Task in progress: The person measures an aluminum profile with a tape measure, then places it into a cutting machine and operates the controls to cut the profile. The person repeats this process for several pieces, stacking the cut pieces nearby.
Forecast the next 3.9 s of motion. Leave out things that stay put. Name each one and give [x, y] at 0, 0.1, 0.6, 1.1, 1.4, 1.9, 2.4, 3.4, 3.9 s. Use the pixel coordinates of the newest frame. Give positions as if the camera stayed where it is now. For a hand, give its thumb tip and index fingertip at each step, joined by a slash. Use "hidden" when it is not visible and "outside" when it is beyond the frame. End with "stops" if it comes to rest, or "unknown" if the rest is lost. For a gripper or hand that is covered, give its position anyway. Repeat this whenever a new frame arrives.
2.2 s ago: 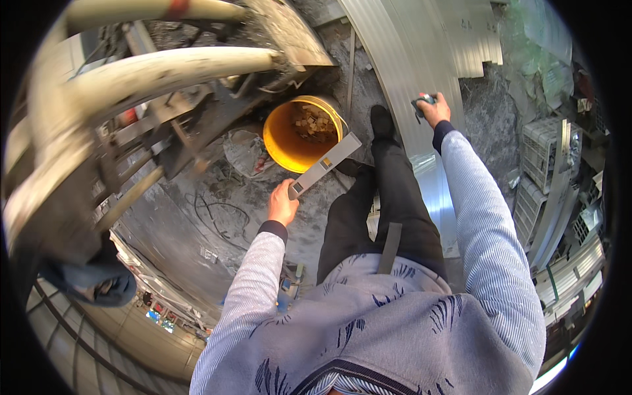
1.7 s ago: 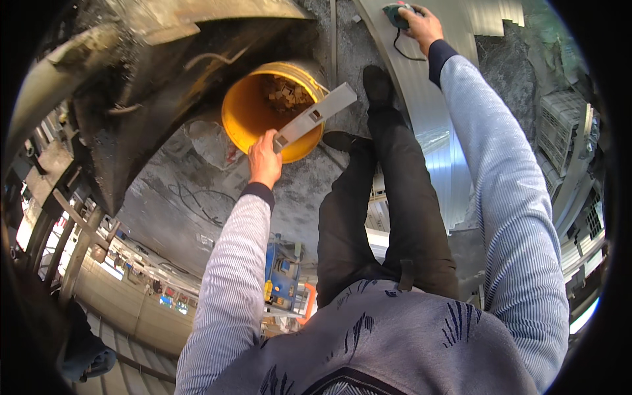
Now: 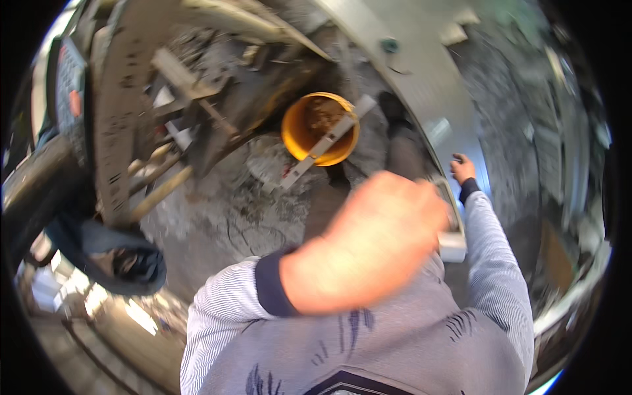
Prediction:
rectangular aluminum tube: hidden hidden [430, 238] [430, 238] [430, 237] [432, 242] [448, 244] [575, 141] [365, 175]
left hand: [420, 245]/[428, 220] [358, 228]/[366, 203] [279, 235]/[278, 222] [289, 244]/[288, 213] [287, 245]/[287, 215] [297, 243]/[295, 215] [322, 223]/[321, 208] [372, 224]/[375, 188] [353, 179]/[362, 176]
right hand: [449, 163]/[450, 156] [440, 202]/[443, 197] [389, 260]/[392, 258] [387, 243]/[386, 244] [392, 235]/[386, 236] [396, 240]/[389, 240] [414, 249]/[415, 247] [420, 248]/[438, 240] [416, 255]/[420, 242]

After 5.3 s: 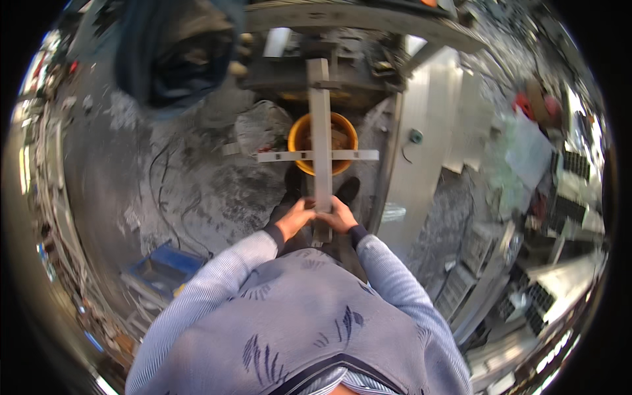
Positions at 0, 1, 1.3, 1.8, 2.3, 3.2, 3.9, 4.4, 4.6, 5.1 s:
rectangular aluminum tube: [321, 133] [302, 143] [302, 146] [308, 150] [316, 152] [316, 155] [309, 136] [316, 116] [317, 103] [315, 93]
left hand: [315, 214]/[317, 201] [298, 226]/[294, 221] [305, 231]/[298, 224] [313, 236]/[296, 223] [322, 241]/[304, 231] [324, 247]/[304, 226] [318, 214]/[297, 195] [325, 174]/[304, 154] [328, 149]/[305, 130] [324, 134]/[306, 118]
right hand: [314, 216]/[319, 201] [303, 105]/[321, 83] [304, 105]/[307, 90] [309, 105]/[311, 91] [317, 107]/[317, 93] [317, 105]/[315, 96] [332, 139]/[332, 113] [419, 69]/[438, 53] [415, 43]/[422, 38] [397, 66]/[400, 59]

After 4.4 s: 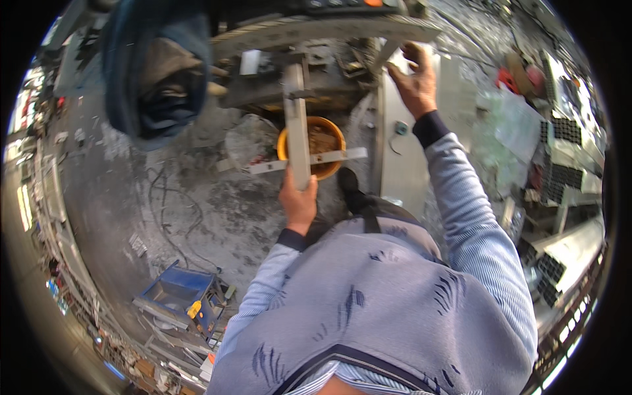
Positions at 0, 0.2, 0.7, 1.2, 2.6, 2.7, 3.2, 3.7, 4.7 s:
rectangular aluminum tube: [297, 124] [297, 111] [294, 102] [294, 124] [298, 90] [299, 89] stops
left hand: [313, 178]/[291, 161] [313, 154]/[289, 139] [308, 140]/[290, 127] [305, 133]/[287, 120] [312, 132]/[297, 128] [314, 131]/[299, 127] [316, 129]/[301, 127] [316, 130]/[299, 128] [320, 112]/[312, 114]
right hand: [389, 64]/[405, 45] [381, 39]/[387, 33] [370, 64]/[372, 56] [391, 80]/[377, 75] [381, 38]/[381, 33] [382, 36]/[384, 31] [387, 33]/[386, 30] [384, 45]/[387, 40] [365, 94]/[360, 63]

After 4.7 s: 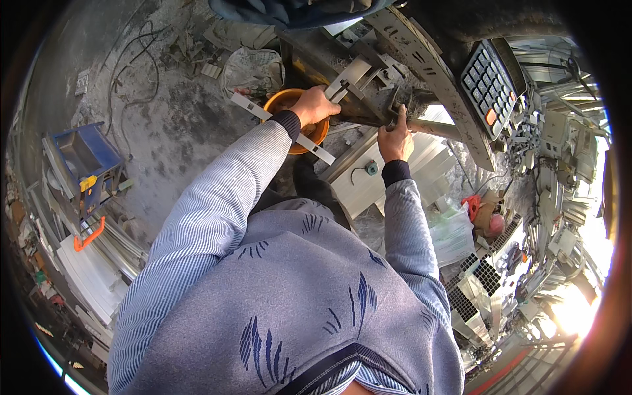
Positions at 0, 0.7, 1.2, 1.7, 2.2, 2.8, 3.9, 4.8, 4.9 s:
rectangular aluminum tube: [345, 80] [348, 82] [367, 77] [370, 74] [371, 76] [338, 108] [332, 100] stops
left hand: [340, 108]/[330, 102] [341, 109]/[331, 99] [361, 107]/[351, 102] [368, 101]/[356, 96] [368, 103]/[357, 97] [313, 157]/[309, 147] [309, 147]/[304, 132] stops
right hand: [384, 129]/[403, 106] [363, 107]/[360, 100] [367, 86]/[364, 83] [371, 98]/[381, 94] [373, 102]/[384, 95] [342, 121]/[323, 118] [380, 123]/[382, 116] [396, 132]/[408, 107] [398, 133]/[408, 107]

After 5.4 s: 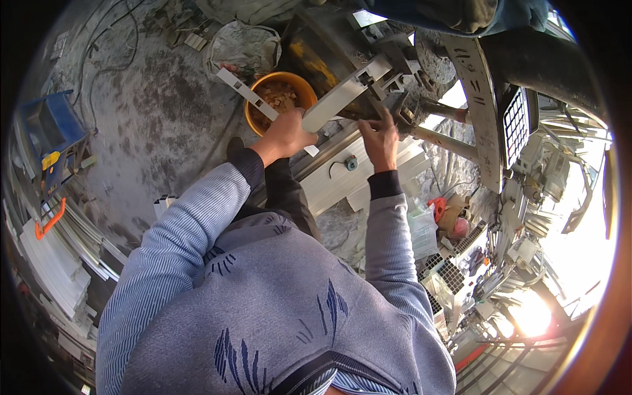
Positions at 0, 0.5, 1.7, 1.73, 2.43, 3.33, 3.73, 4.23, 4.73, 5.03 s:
rectangular aluminum tube: [347, 91] [355, 88] [357, 86] [356, 87] [341, 97] [327, 107] stops
left hand: [315, 138]/[304, 125] [317, 137]/[312, 121] [322, 137]/[316, 123] [322, 137]/[316, 123] [298, 150]/[296, 134] [271, 177]/[268, 160] [275, 169]/[274, 156] [278, 168]/[278, 150] [276, 168]/[281, 145] [277, 168]/[281, 150]
right hand: [363, 121]/[383, 105] [338, 83]/[330, 83] [341, 80]/[337, 86] [342, 80]/[337, 86] [317, 99]/[310, 105] [285, 124]/[281, 126] [292, 118]/[288, 118] [346, 129]/[351, 119] [390, 128]/[409, 114] [388, 129]/[408, 112]

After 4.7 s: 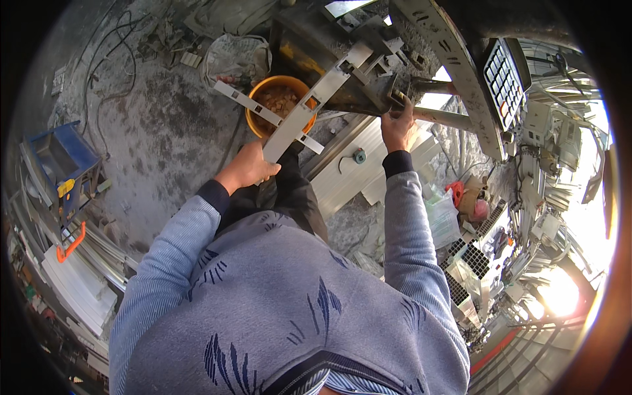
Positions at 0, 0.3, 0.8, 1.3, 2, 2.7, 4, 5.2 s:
rectangular aluminum tube: [316, 98] [318, 97] [320, 98] [314, 99] [312, 94] [313, 97] [242, 10] outside
left hand: [277, 167]/[280, 145] [278, 167]/[280, 149] [281, 166]/[277, 151] [280, 166]/[277, 152] [277, 163]/[276, 152] [276, 164]/[274, 154] [206, 193]/[204, 166] [246, 145]/[249, 140]
right hand: [387, 113]/[404, 97] [386, 114]/[403, 95] [362, 113]/[385, 94] [321, 74]/[322, 72] [315, 71]/[315, 71] [319, 72]/[317, 74] [201, 194]/[182, 136] [393, 126]/[431, 100]

